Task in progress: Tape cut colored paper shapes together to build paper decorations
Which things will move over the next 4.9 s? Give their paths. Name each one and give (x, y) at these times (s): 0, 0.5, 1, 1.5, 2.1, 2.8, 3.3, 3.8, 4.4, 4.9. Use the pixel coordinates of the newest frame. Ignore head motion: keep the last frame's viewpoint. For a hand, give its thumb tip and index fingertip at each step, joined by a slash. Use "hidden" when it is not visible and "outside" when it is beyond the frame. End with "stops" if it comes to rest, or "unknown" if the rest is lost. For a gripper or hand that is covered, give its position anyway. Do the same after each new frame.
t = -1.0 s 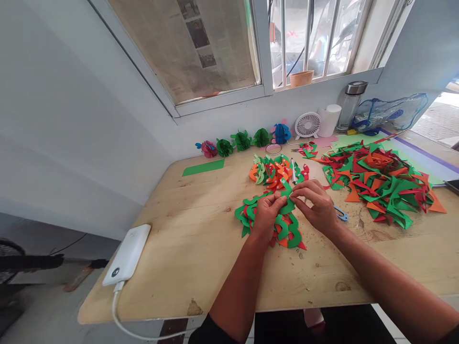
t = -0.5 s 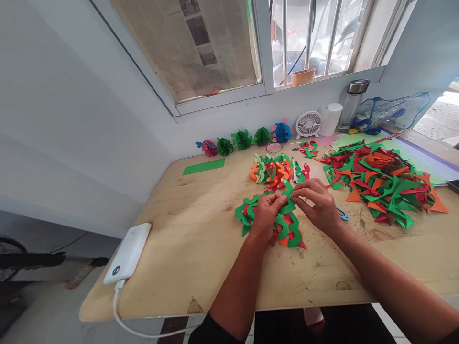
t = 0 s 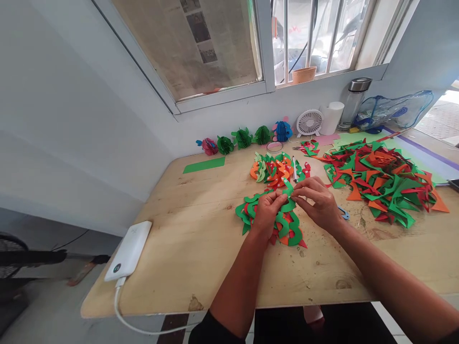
green curved paper cutout: (288, 188) (288, 189) (286, 188) (286, 186) (287, 188) (290, 192) (295, 202) hidden hidden hidden
small blue-handled snips: (343, 213) (343, 213) (343, 213) (343, 213) (343, 213) (343, 213) (346, 192) (399, 208) (421, 219) outside
left hand: (290, 194)/(287, 204) (290, 196)/(288, 204) (288, 197)/(283, 205) (287, 196)/(287, 203) (286, 194)/(286, 200) (288, 199)/(285, 194) (289, 203)/(293, 199) (317, 219)/(318, 219) (318, 216)/(323, 213) (316, 216)/(319, 214)
right hand: (293, 197)/(291, 199) (294, 197)/(291, 199) (292, 198)/(289, 200) (293, 195)/(293, 198) (298, 192)/(298, 198) (320, 193)/(321, 193) (328, 192)/(328, 189) (347, 180)/(343, 179) (343, 184)/(338, 189) (344, 186)/(336, 186)

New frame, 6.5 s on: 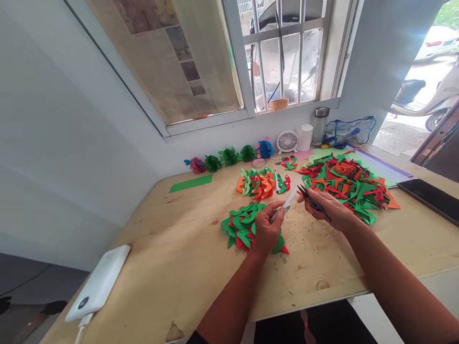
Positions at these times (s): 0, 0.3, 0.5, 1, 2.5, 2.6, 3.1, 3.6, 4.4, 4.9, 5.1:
small blue-handled snips: (312, 202) (311, 203) (311, 203) (308, 200) (306, 196) (305, 195) (306, 194) (305, 196) (304, 198) (304, 197) (305, 194)
right hand: (307, 190)/(300, 203) (306, 193)/(299, 206) (306, 193)/(299, 205) (305, 193)/(300, 206) (301, 199)/(296, 205) (301, 198)/(296, 205) (301, 196)/(299, 204) (300, 200)/(297, 208) (300, 201)/(304, 211) (300, 200)/(301, 209) (301, 198)/(303, 207)

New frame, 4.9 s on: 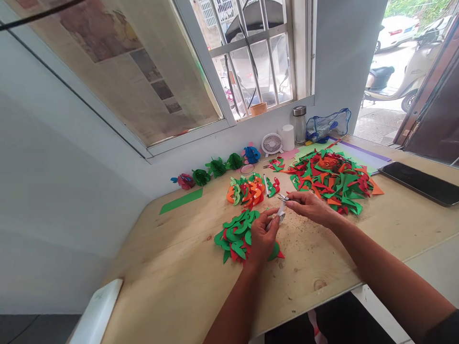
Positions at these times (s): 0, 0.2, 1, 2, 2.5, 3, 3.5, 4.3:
small blue-handled snips: (288, 199) (289, 196) (287, 202) (289, 200) (290, 199) (288, 203) (289, 200) (298, 188)
left hand: (280, 218)/(280, 213) (280, 218)/(280, 213) (273, 215)/(273, 209) (277, 216)/(276, 211) (273, 214)/(273, 209) (275, 215)/(275, 209) (276, 215)/(276, 210) (293, 218)/(298, 212)
right hand: (285, 203)/(289, 211) (286, 200)/(291, 208) (284, 206)/(283, 212) (284, 204)/(292, 211) (284, 203)/(287, 209) (282, 208)/(283, 212) (284, 205)/(290, 211) (294, 191)/(297, 189)

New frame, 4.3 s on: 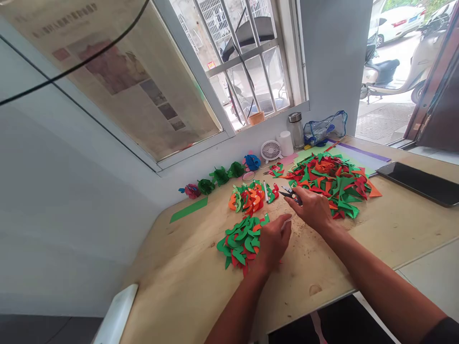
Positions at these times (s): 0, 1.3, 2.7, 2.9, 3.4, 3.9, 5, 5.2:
small blue-handled snips: (291, 194) (274, 213) (274, 214) (274, 215) (274, 218) (274, 217) (283, 218) (306, 223)
left hand: (288, 224)/(293, 218) (264, 213)/(266, 213) (261, 213)/(262, 211) (260, 212)/(262, 210) (264, 211)/(266, 214) (256, 209)/(260, 213) (230, 213)/(238, 214) (227, 215)/(234, 215)
right hand: (287, 198)/(291, 195) (273, 216)/(279, 212) (273, 218)/(278, 213) (273, 220)/(277, 215) (272, 223)/(276, 219) (275, 223)/(277, 218) (283, 214)/(285, 207) (281, 213)/(282, 209)

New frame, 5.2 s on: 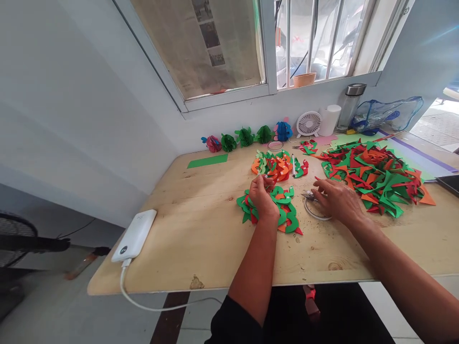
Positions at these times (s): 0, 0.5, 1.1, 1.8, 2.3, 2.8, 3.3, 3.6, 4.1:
green curved paper cutout: (288, 194) (288, 194) (288, 192) (300, 181) (299, 182) (302, 182) (302, 184) (302, 185) (296, 183)
left hand: (259, 175)/(265, 177) (263, 176)/(269, 179) (263, 175)/(271, 178) (274, 172)/(282, 172) (276, 175)/(284, 173) (288, 178)/(301, 182) (290, 179)/(302, 183) (290, 179)/(289, 170) (285, 177)/(285, 171)
right hand: (314, 190)/(314, 188) (294, 205)/(294, 205) (292, 201)/(292, 207) (303, 186)/(299, 187) (304, 186)/(299, 182) (306, 183)/(304, 182) (305, 185)/(306, 190) (306, 183)/(307, 189) (300, 185)/(302, 190)

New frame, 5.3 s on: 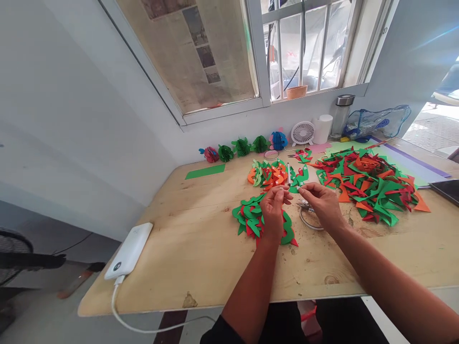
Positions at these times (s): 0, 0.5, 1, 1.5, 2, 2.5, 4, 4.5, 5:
green curved paper cutout: (301, 179) (306, 176) (309, 177) (301, 186) stops
left hand: (281, 190)/(288, 194) (292, 193)/(299, 190) (295, 194)/(299, 183) (296, 194)/(296, 184) (294, 193)/(298, 185) (293, 192)/(298, 186) (299, 197)/(297, 185) (300, 199)/(298, 185) (302, 201)/(298, 184)

